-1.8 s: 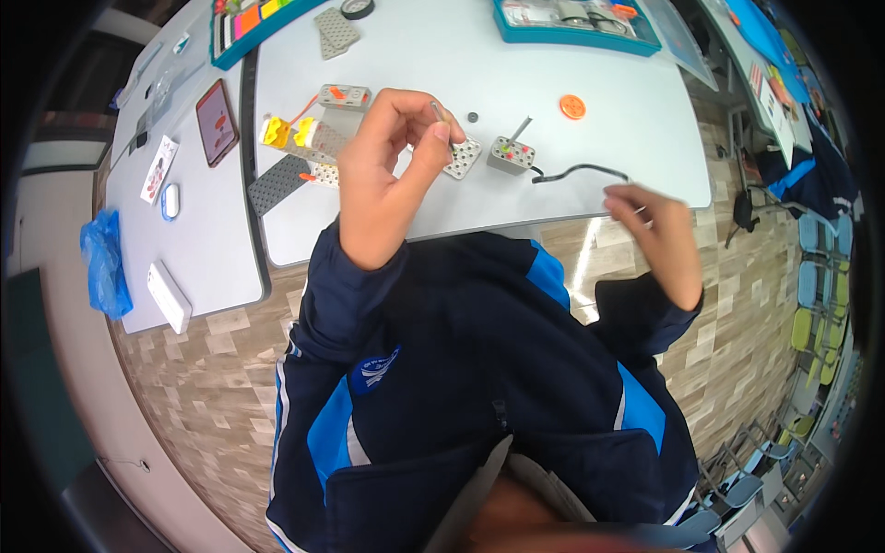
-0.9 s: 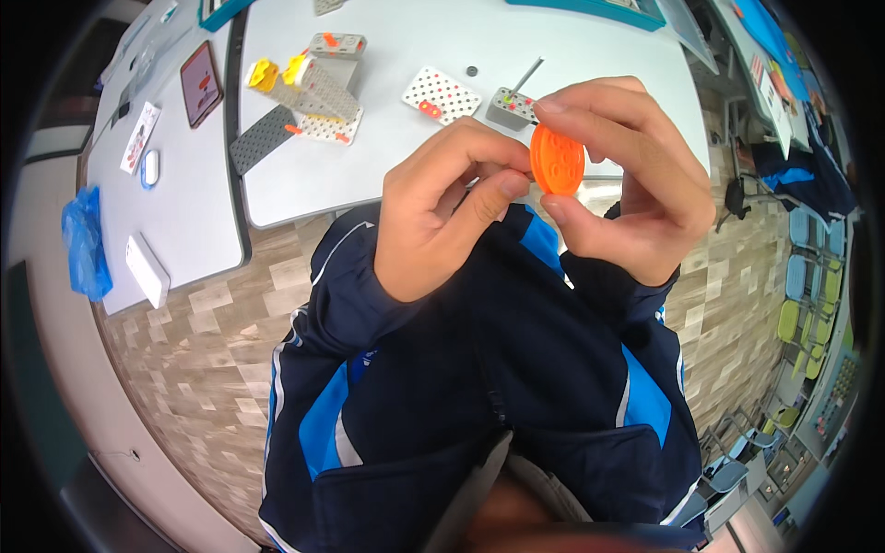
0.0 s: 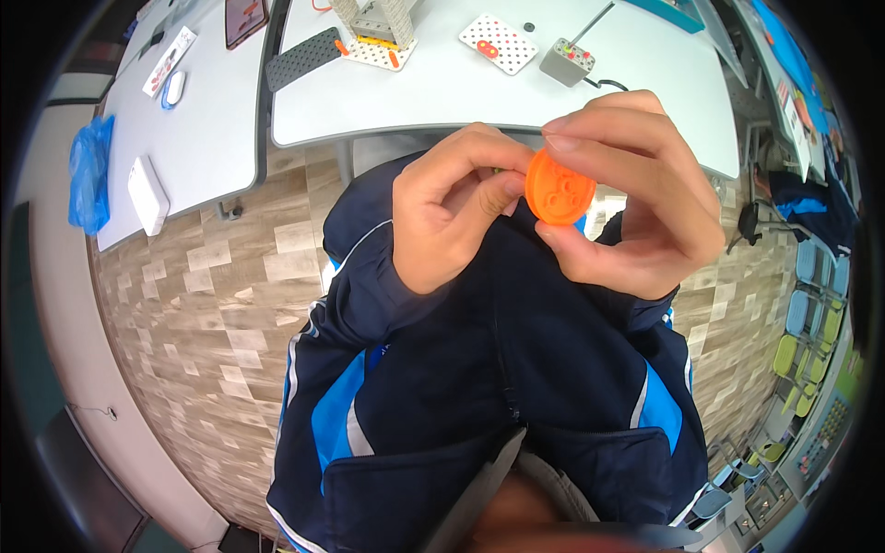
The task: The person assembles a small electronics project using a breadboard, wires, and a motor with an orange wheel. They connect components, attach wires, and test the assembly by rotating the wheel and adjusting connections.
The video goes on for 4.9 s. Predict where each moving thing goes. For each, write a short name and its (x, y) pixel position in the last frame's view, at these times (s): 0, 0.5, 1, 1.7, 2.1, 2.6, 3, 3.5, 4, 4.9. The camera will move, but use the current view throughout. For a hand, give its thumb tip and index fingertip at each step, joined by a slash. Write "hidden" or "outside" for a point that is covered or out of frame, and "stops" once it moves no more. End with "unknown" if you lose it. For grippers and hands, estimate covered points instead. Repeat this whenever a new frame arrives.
orange wheel: (560, 185) (548, 157) (517, 90) (618, 47) (620, 31) stops
gray motor with black cable: (567, 62) (567, 62) (567, 62) (567, 62) (567, 62) (559, 74) (559, 72) (565, 75) (564, 76) (552, 78)
short gray axle: hidden hidden hidden hidden hidden hidden (520, 11) (520, 11) (520, 11) (558, 67)
long gray axle: (592, 25) (592, 25) (592, 25) (592, 25) (592, 23) (651, 23) outside hidden hidden hidden
left hand: (521, 178)/(536, 164) (512, 159)/(526, 149) (494, 103)/(497, 101) (508, 50)/(506, 44) (534, 15)/(538, 6) (570, 95)/(570, 59) (570, 93)/(567, 57) (566, 100)/(571, 61) (563, 100)/(570, 56) (552, 96)/(545, 60)
right hand: (553, 213)/(560, 138) (533, 208)/(543, 125) (498, 157)/(505, 74) (610, 51)/(617, 38) (590, 46)/(586, 31) (613, 31)/(616, 40) outside outside outside (572, 63)/(563, 55)

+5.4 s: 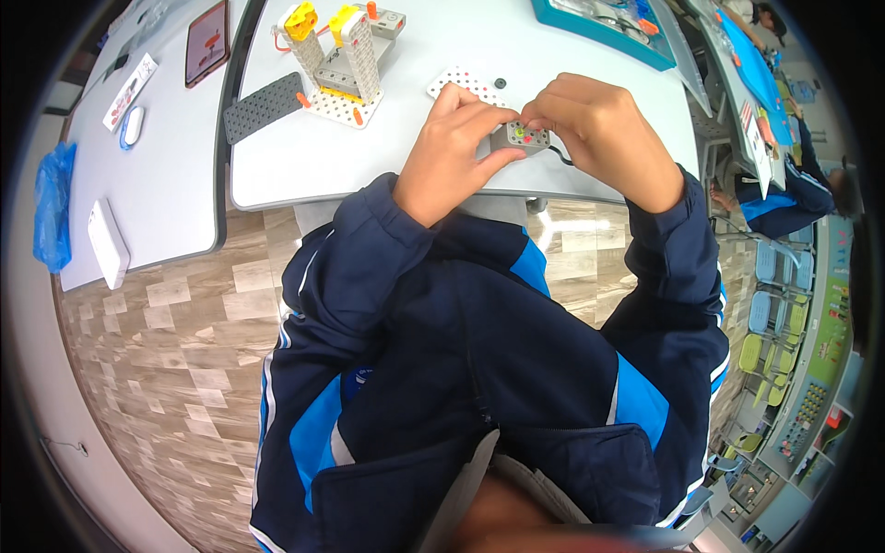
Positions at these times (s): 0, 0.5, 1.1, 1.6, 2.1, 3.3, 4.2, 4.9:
orange wheel: (598, 93) (598, 93) (598, 93) (598, 93) hidden (609, 88) (531, 139) (530, 140)
small dark round spacer: (499, 83) (499, 83) (499, 83) (541, 94) (521, 138) hidden hidden hidden
left hand: (519, 156)/(516, 118) (519, 153)/(515, 117) (509, 164)/(505, 127) (515, 148)/(516, 127) (511, 154)/(509, 132) (516, 152)/(516, 133) (507, 150)/(513, 138) (501, 153)/(508, 138)
right hand: (551, 121)/(537, 113) (539, 133)/(524, 116) (534, 82)/(526, 67) (550, 109)/(543, 91) (533, 146)/(524, 118) (603, 107)/(612, 75) (538, 165)/(526, 110) (542, 163)/(520, 113)

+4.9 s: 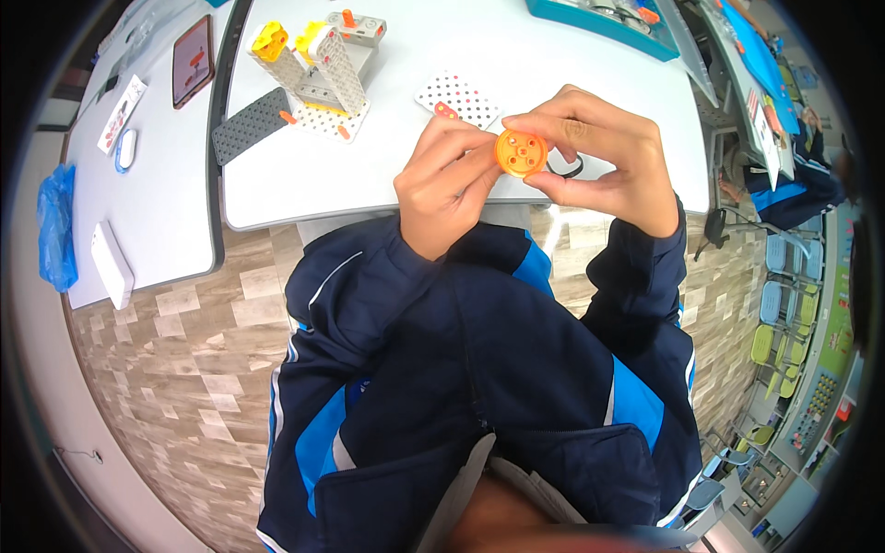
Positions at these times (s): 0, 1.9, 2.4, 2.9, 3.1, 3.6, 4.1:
orange wheel: (521, 151) (583, 194) (545, 191) (528, 189) (523, 190) (521, 165) (515, 146)
short gray axle: hidden hidden hidden hidden hidden (530, 156) (530, 134)
left hand: (496, 160)/(501, 146) (506, 192)/(531, 186) (503, 181)/(520, 167) (495, 181)/(517, 166) (489, 182)/(514, 166) (497, 165)/(516, 153) (519, 180)/(497, 118)
right hand: (538, 171)/(511, 121) (562, 217)/(591, 152) (539, 213)/(548, 155) (534, 215)/(527, 156) (527, 210)/(520, 152) (538, 183)/(511, 135) (537, 164)/(509, 120)

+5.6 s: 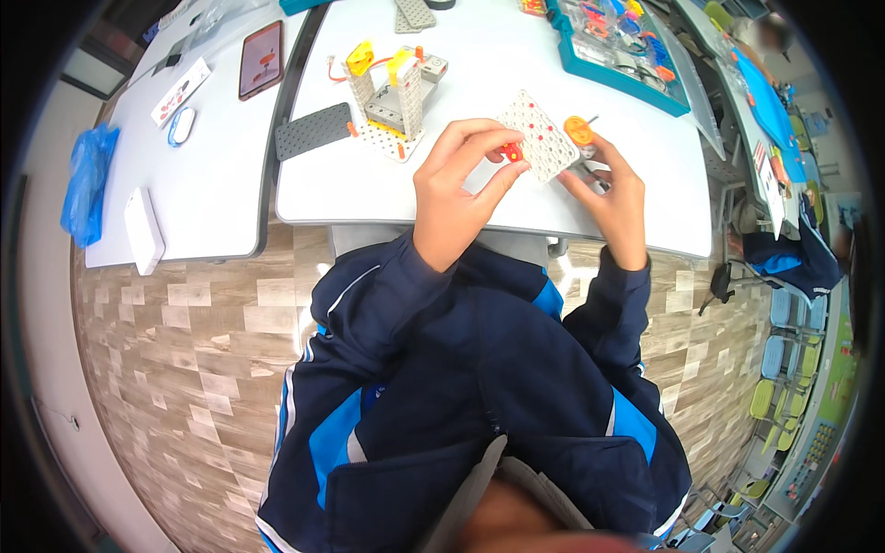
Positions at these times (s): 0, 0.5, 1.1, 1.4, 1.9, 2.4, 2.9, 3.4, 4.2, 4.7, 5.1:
orange wheel: (578, 131) (561, 136) (535, 144) (595, 117) (557, 143) stops
gray motor with black cable: (574, 159) (555, 181) (532, 165) (532, 165) (527, 161) (535, 165) stops
white perforated plate with red piece: (536, 135) (544, 135) (487, 174) (480, 168) (490, 172) (499, 176) (499, 176) (499, 176) (499, 176) (499, 176) (484, 174)
short gray axle: (590, 122) (576, 128) (555, 138) (543, 144) (543, 147) (586, 107) (552, 94) (551, 96) (543, 156) stops
left hand: (518, 167)/(518, 136) (510, 139)/(543, 125) (469, 192)/(482, 172) (472, 188)/(482, 168) (527, 174)/(527, 141) (530, 182)/(520, 149) (529, 181)/(521, 148) (529, 181)/(523, 150) (531, 182)/(523, 150) (522, 193)/(514, 142) (500, 201)/(475, 135)
right hand: (563, 168)/(588, 131) (534, 179)/(547, 148) (535, 162)/(546, 132) (577, 137)/(585, 111) (551, 159)/(556, 134) (604, 104)/(605, 101) (587, 114)/(589, 108) (569, 110)/(567, 103) (566, 156)/(553, 145) (554, 171)/(543, 126) (553, 190)/(563, 129)

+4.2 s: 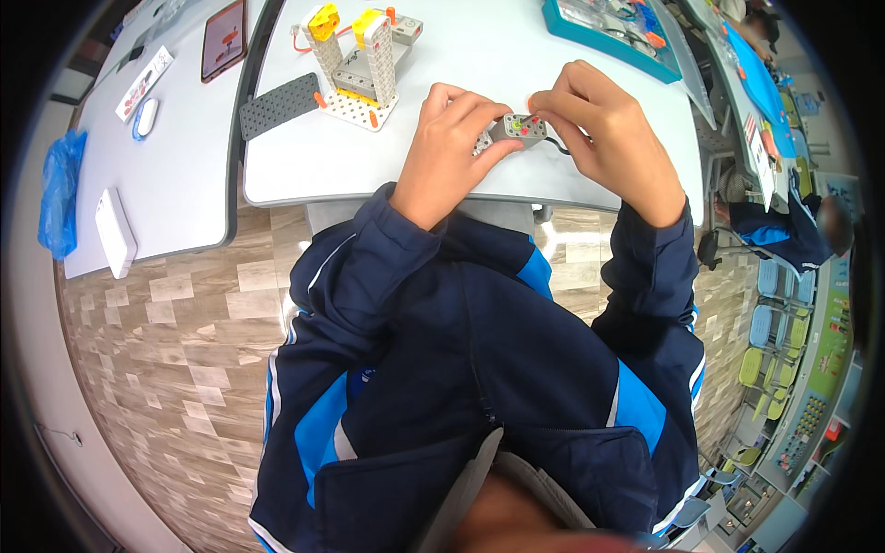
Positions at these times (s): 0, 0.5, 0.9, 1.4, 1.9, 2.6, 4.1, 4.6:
white perforated plate with red piece: (483, 141) (483, 141) (464, 140) (529, 154) (546, 165) (551, 165) (613, 114) (606, 112)
left hand: (516, 146)/(506, 112) (507, 159)/(497, 105) (483, 168)/(454, 98) (534, 211)/(530, 102) (527, 218)/(571, 95) (542, 220)/(548, 114) (200, 55)/(216, 37) (203, 71)/(224, 38)
right hand: (555, 118)/(540, 106) (542, 134)/(530, 86) (541, 155)/(551, 89) (557, 179)/(550, 138) (591, 164)/(564, 110) (569, 190)/(566, 142) (611, 121)/(657, 103) (603, 117)/(649, 97)

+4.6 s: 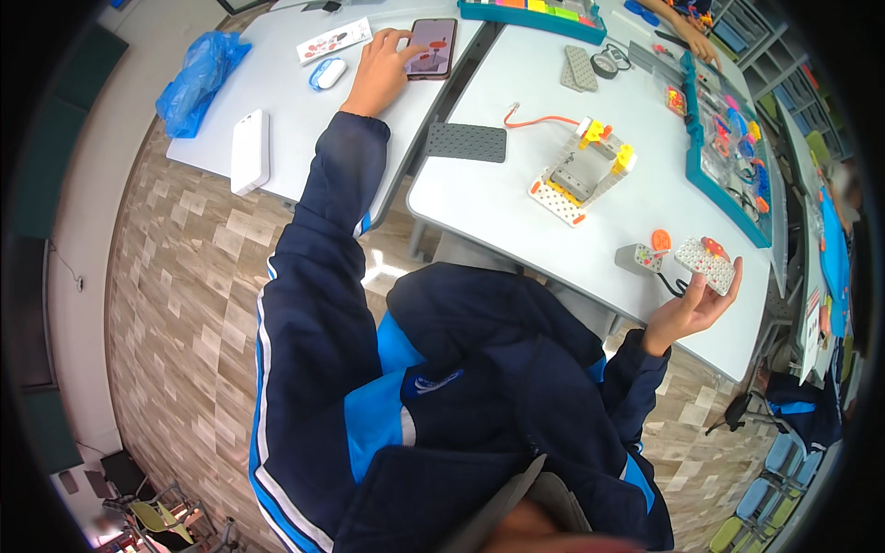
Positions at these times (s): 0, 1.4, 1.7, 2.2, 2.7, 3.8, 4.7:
white perforated plate with red piece: (705, 264) (699, 267) (702, 261) (673, 246) (660, 240) (659, 245) (682, 222)
short gray axle: (655, 252) (655, 252) hidden hidden hidden hidden (646, 273)
left hand: (395, 65)/(426, 47) (418, 66)/(430, 38) (625, 277)/(642, 231) (650, 261)/(654, 227) (644, 260)/(650, 241) (640, 256)/(650, 246) (631, 288)/(639, 261)
right hand: (703, 268)/(740, 261) (690, 275)/(727, 267) (693, 273)/(721, 255) (657, 267)/(689, 238) (648, 264)/(674, 234) (650, 276)/(669, 245) (685, 233)/(692, 217)

